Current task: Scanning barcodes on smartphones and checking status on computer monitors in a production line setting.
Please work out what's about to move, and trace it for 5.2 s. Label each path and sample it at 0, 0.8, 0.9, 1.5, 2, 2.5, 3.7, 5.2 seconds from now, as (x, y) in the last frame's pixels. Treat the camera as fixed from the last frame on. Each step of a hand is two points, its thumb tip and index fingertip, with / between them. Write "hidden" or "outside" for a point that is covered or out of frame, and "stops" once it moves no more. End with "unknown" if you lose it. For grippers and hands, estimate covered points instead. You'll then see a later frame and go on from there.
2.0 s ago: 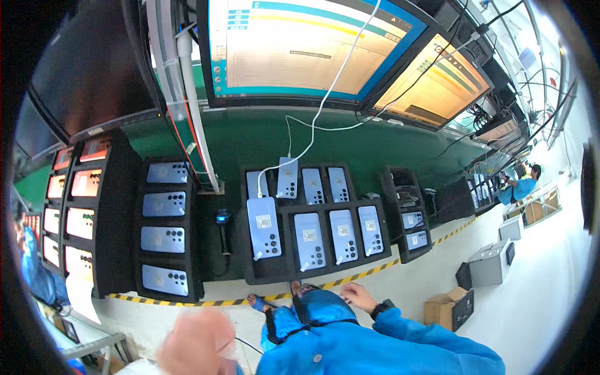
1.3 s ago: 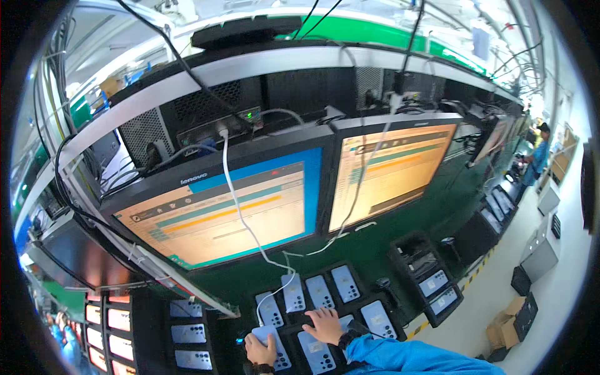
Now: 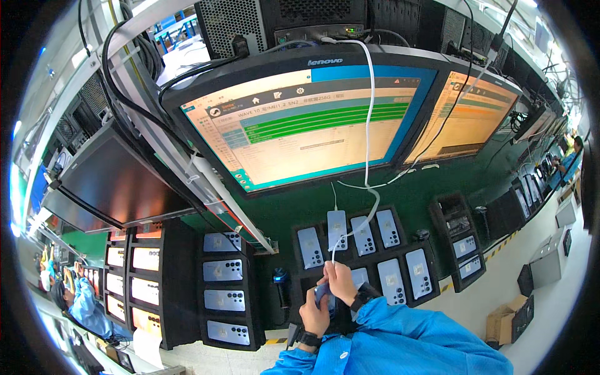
barcode scanner with blue light: (280, 284) (279, 285) (268, 282) (315, 318) (338, 308) (337, 308) (341, 306) (278, 280)
white USB cable: (367, 186) (343, 205) (345, 199) (332, 186) (357, 173) (336, 181) (343, 177) (341, 185)
left hand: (327, 297)/(317, 290) (287, 289)/(284, 288) (281, 292)/(279, 287) (326, 332)/(322, 328) (347, 321)/(345, 316) (343, 321)/(340, 322) (346, 317)/(340, 314) (357, 296)/(353, 285)
right hand: (327, 264)/(323, 275) (380, 310)/(381, 315) (380, 299)/(380, 304) (348, 314)/(348, 288) (360, 288)/(355, 274) (360, 287)/(356, 275) (362, 283)/(355, 278) (377, 268)/(373, 281)

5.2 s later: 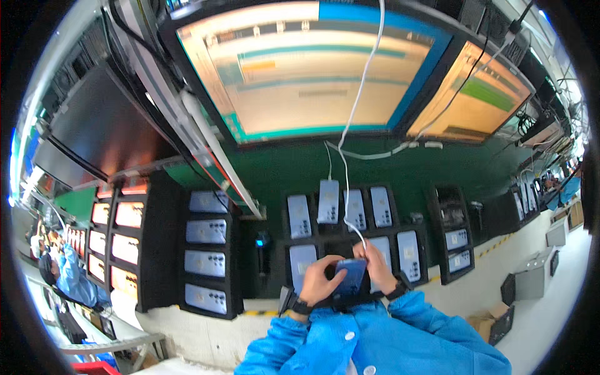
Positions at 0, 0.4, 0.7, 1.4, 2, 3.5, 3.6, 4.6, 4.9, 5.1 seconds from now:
light blue smartphone: (349, 277) (353, 281) (353, 276) (346, 261) stops
light blue smartphone: (328, 202) (328, 202) (328, 202) (335, 208) (353, 155) stops
black foam tray of phones: (340, 209) (340, 209) (340, 209) (340, 209) (341, 218) (365, 158) stops
black barcode scanner: (416, 219) (416, 219) (416, 219) hidden hidden (416, 229) (422, 229) (424, 266) (422, 235) (407, 236)
white USB cable: (340, 146) (360, 148) (344, 146) (334, 142) stops
white USB cable: (405, 146) (405, 146) (405, 146) (414, 163) (399, 171) (451, 175) stops
left hand: (344, 272)/(341, 260) (349, 277)/(347, 267) (350, 270)/(348, 259) (344, 254)/(335, 240) (342, 256)/(334, 243) (330, 253)/(323, 242) (329, 253)/(322, 243) (357, 269)/(351, 261) (394, 266)/(388, 253) (397, 267)/(388, 252)
right hand: (368, 245)/(362, 258) (360, 265)/(359, 262) (359, 260)/(357, 257) (335, 182)/(342, 184) (346, 194)/(353, 198) (415, 243)/(419, 239) (419, 245)/(421, 240) (418, 282)/(423, 274) (414, 250)/(422, 246) (400, 247)/(408, 245)

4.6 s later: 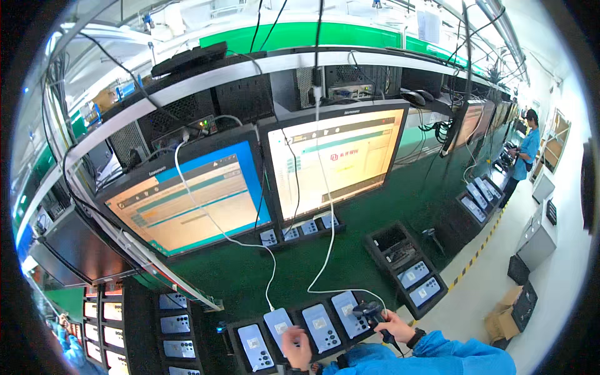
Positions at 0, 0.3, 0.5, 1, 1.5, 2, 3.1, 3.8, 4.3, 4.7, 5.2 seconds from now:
light blue smartphone: (350, 314) (350, 314) (349, 313) (353, 312) (358, 316) (347, 306) (362, 290) stops
black barcode scanner: (371, 314) (373, 284) (362, 289) (361, 287) stops
white USB cable: (331, 242) (331, 242) (331, 242) (309, 244) (323, 252) (306, 256) (297, 261) stops
left hand: (304, 334)/(296, 328) (345, 322)/(335, 312) (352, 321)/(339, 311) (346, 315)/(339, 305) (352, 322)/(348, 311) (340, 332)/(331, 323) (469, 312)/(466, 310) (476, 222)/(469, 214) (471, 221)/(466, 216) (465, 217)/(460, 219) (461, 200)/(451, 200)
right hand: (375, 329)/(378, 320) (371, 299)/(379, 292) (361, 301)/(369, 296) (355, 282)/(349, 286) (360, 303)/(356, 302) (343, 287)/(340, 278) (439, 362)/(437, 362) (493, 203)/(490, 200) (458, 184)/(459, 189) (474, 195)/(469, 193) (479, 184)/(480, 180)

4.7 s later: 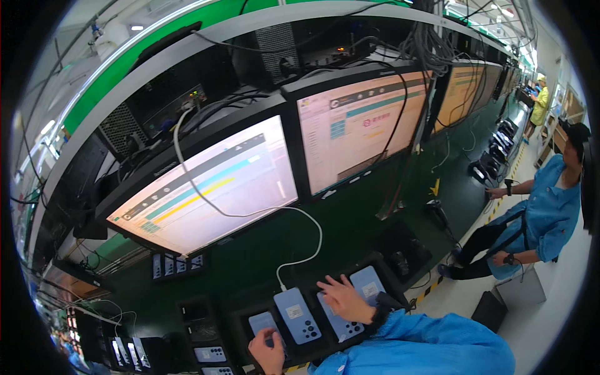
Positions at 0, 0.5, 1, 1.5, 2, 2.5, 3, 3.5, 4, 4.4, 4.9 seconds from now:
black foam tray of phones: (321, 314) (321, 314) (321, 314) (321, 314) (326, 321) (322, 312) (240, 224) (206, 244) (213, 253) stops
white USB cable: (262, 211) (262, 211) (262, 211) (262, 211) (260, 219) (208, 253) (206, 248) (212, 279) (224, 252) (208, 254) (279, 225)
black barcode scanner: hidden hidden hidden hidden hidden hidden hidden hidden (361, 259) (378, 263) (405, 273)
left hand: (278, 335)/(270, 332) (299, 298)/(282, 290) (299, 296)/(284, 293) (299, 291)/(288, 293) (295, 292)/(295, 290) (257, 351)/(249, 350) (257, 327)/(251, 332) (273, 329)/(259, 331) (266, 336)/(254, 335) (243, 343)/(239, 348) (327, 322)/(319, 320)
right hand: (325, 299)/(320, 289) (372, 262)/(381, 250) (373, 264)/(382, 254) (384, 258)/(394, 256) (402, 284)/(403, 274) (392, 270)/(388, 263) (324, 232)/(318, 217) (242, 230)/(244, 233) (342, 245)/(345, 241) (390, 277)/(392, 272) (410, 290)/(401, 283)

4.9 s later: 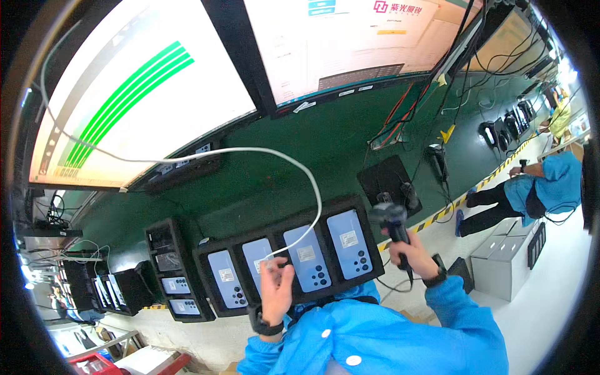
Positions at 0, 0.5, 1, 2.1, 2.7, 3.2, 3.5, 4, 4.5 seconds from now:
white USB cable: (206, 154) (201, 167) (209, 162) (203, 166) (182, 158) (214, 150) (197, 161) (214, 144) (200, 142)
black barcode scanner: (203, 242) (203, 242) (203, 242) (203, 242) (203, 242) (203, 242) (222, 244) (202, 285) (220, 291)
black barcode scanner: (393, 225) (382, 251) (370, 216) hidden hidden hidden hidden hidden hidden
light blue smartphone: (350, 244) (350, 244) (350, 244) (361, 260) (351, 236) (346, 234) stops
black USB cable: hidden hidden hidden (354, 200) (337, 161) (307, 171) stops
left hand: (290, 268)/(281, 262) (333, 255)/(333, 252) (356, 242)/(340, 240) (355, 257)/(333, 265) (291, 248)/(304, 255) (227, 266)/(232, 250) (226, 250)/(216, 247) (202, 292)/(210, 300) (220, 302)/(231, 306)
right hand: (393, 248)/(385, 235) (383, 278)/(377, 265) (368, 230)/(371, 220) (367, 243)/(366, 237) (349, 208)/(348, 200) (283, 274)/(280, 284) (241, 299)/(243, 285) (229, 278)/(238, 253) (225, 266)/(233, 249)

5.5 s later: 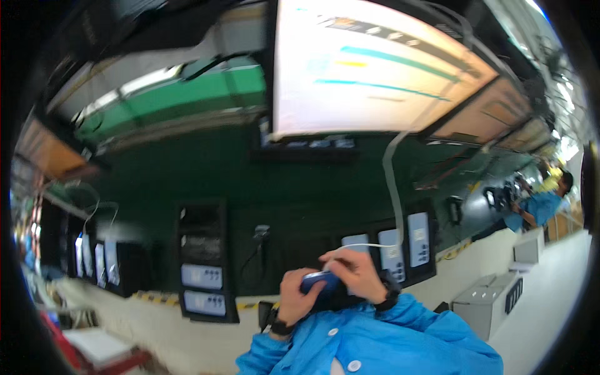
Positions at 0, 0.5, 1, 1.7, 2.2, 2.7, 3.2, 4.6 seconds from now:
light blue smartphone: hidden (85, 263) (85, 263) (85, 263) (85, 263) (85, 263) (100, 264) (97, 268)
barcode scanner with blue light: hidden hidden hidden hidden (79, 246) (79, 246) (79, 246) (84, 272)
white USB cable: hidden hidden hidden (70, 184) (70, 184) (70, 184) (86, 177) (57, 198)
white USB cable: (392, 147) (368, 152) (370, 201) (370, 201) (370, 201) hidden hidden hidden
light blue smartphone: (320, 282) (316, 291) (309, 265) (309, 265) (309, 265) hidden hidden hidden
left hand: (323, 284)/(316, 274) (320, 292)/(314, 282) (257, 339)/(253, 335) (188, 362)/(187, 359) (129, 330)/(129, 326) (97, 281)/(94, 273) (79, 270)/(79, 266) (92, 288)/(94, 289)
right hand: (331, 266)/(325, 262) (323, 283)/(321, 278) (302, 282)/(297, 267) (178, 374)/(174, 366) (109, 322)/(109, 314) (99, 251)/(102, 241) (105, 234)/(110, 241) (106, 279)/(110, 264)

